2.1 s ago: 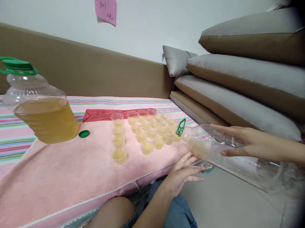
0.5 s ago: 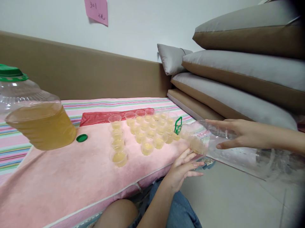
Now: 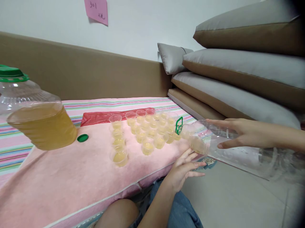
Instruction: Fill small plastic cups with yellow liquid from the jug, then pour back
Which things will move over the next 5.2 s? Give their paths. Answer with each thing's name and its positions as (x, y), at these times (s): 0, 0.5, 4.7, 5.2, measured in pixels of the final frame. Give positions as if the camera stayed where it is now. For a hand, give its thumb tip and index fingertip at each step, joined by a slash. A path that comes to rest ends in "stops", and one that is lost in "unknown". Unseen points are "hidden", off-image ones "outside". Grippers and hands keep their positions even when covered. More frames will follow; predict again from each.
clear plastic jug with pink label and green handle: (234, 148) (234, 148) (223, 149) (222, 149)
left hand: (201, 164)/(196, 146) (200, 164)/(194, 146) (191, 174)/(184, 150) (189, 171)/(181, 148)
right hand: (218, 144)/(205, 120) (217, 144)/(205, 120) (205, 147)/(192, 121) (205, 148)/(193, 122)

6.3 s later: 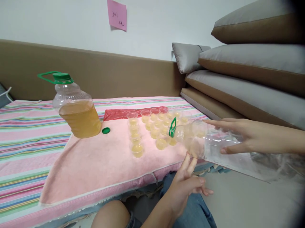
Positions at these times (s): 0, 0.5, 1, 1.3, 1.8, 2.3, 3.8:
clear plastic jug with pink label and green handle: (234, 147) (227, 146) (224, 144) (223, 142) (223, 141) (222, 140) (223, 143)
left hand: (206, 180)/(189, 150) (199, 179)/(188, 152) (197, 174)/(187, 151) (199, 175)/(187, 150) (198, 174)/(187, 150) (197, 172)/(187, 150) (196, 167)/(183, 147)
right hand: (220, 149)/(203, 121) (212, 148)/(196, 120) (210, 146)/(193, 119) (209, 146)/(190, 120) unknown

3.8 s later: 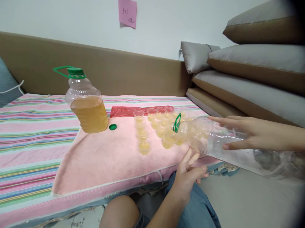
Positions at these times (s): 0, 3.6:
clear plastic jug with pink label and green handle: (236, 144) (215, 122)
left hand: (207, 166)/(191, 146) (191, 145)/(180, 129)

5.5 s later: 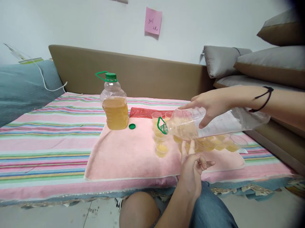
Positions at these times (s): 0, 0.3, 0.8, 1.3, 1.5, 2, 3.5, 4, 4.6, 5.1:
clear plastic jug with pink label and green handle: (212, 121) (208, 118) (203, 112) (195, 108) (193, 107) (188, 106) (212, 115) (222, 128) (213, 148) (195, 169)
left hand: (200, 153)/(180, 138) (195, 151)/(179, 137) (193, 148)/(179, 134) (189, 146)/(181, 133) (187, 145)/(182, 133) (185, 144)/(179, 131) (191, 147)/(182, 135) (190, 149)/(178, 137) (178, 148)/(162, 134) (200, 200)/(164, 139)
right hand: (197, 124)/(177, 109) (195, 127)/(172, 110) (186, 125)/(168, 111) (173, 119)/(162, 110) (160, 107)/(158, 101) (156, 115)/(157, 109) (196, 124)/(178, 107) (202, 125)/(189, 108) (211, 137)/(205, 115) (217, 180)/(207, 136)

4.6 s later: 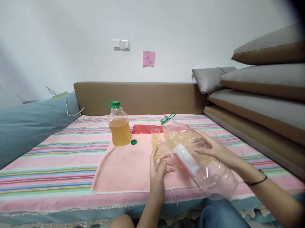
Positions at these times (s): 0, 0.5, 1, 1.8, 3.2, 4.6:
clear plastic jug with pink label and green handle: (198, 158) (178, 176) (144, 160) (111, 145) (110, 146) (108, 146)
green screw cap: (134, 142) (134, 142) (134, 142) (134, 144) (103, 117) (101, 119)
left hand: (166, 158)/(157, 148) (175, 196)/(156, 151) unknown
right hand: (193, 148)/(190, 129) (191, 182)/(191, 148) (142, 152)/(149, 134) (132, 145)/(136, 137) (106, 118)/(94, 118) (96, 122)/(102, 120)

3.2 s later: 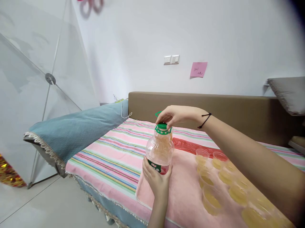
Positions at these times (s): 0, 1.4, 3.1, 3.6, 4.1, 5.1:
clear plastic jug with pink label and green handle: (160, 154) (157, 153) (161, 144) stops
green screw cap: (163, 126) (158, 126) (164, 117) stops
left hand: (168, 163)/(144, 156) (166, 163)/(142, 155) (198, 172)/(182, 159) outside/(213, 166) (276, 227)/(215, 169) outside/(221, 172)
right hand: (167, 129)/(157, 126) (156, 130)/(160, 128) unknown

